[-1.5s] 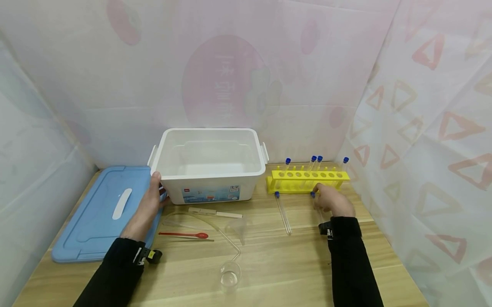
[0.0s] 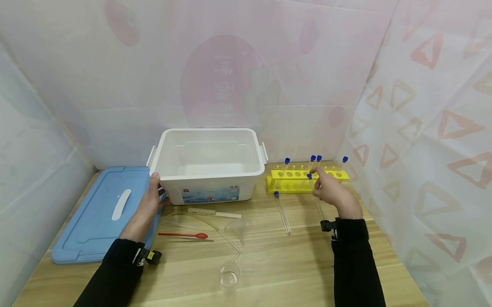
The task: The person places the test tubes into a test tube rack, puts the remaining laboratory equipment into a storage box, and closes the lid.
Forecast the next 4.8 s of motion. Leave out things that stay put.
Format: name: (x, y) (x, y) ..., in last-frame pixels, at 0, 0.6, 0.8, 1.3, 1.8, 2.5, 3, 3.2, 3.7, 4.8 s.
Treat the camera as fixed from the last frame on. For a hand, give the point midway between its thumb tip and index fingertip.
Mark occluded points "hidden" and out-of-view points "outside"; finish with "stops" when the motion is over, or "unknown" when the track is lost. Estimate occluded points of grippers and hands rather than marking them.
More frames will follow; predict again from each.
test tube with blue cap: (316, 197) (320, 174) (322, 167) (332, 158) (332, 162) (328, 168) (324, 172) stops
right hand: (304, 181) (313, 159) (318, 153) (329, 149) (332, 153) (326, 159) (323, 162) (322, 163) (322, 160) (291, 182)

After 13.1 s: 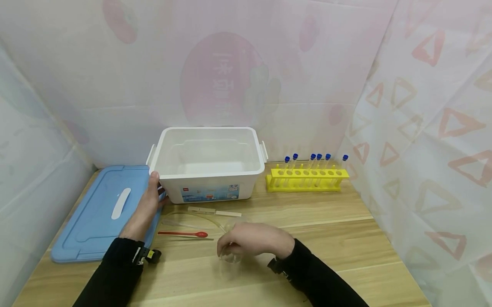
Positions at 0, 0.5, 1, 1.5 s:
clear glass beaker: (230, 266) (230, 242) (232, 207) (232, 172)
right hand: (216, 255) (219, 227) (227, 197) (230, 163)

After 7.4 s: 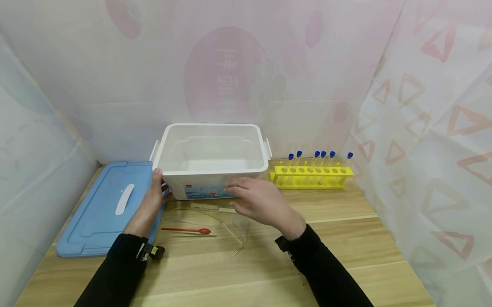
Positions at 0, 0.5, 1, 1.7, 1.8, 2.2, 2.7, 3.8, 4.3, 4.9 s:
clear plastic funnel: (242, 223) (242, 223) (240, 224) (240, 224) (239, 224) (239, 224) (240, 225) (236, 220) (233, 198) (229, 180)
right hand: (223, 198) (227, 213) (231, 217) (229, 215) (229, 215) (232, 209) (231, 219) (226, 211) (229, 192) (230, 174)

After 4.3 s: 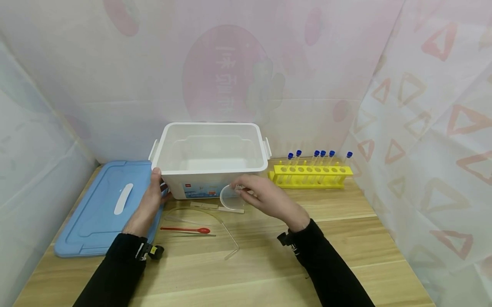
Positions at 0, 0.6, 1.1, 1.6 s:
clear plastic funnel: (232, 198) (229, 179) (226, 159) (221, 155)
right hand: (228, 191) (229, 173) (226, 154) (218, 147)

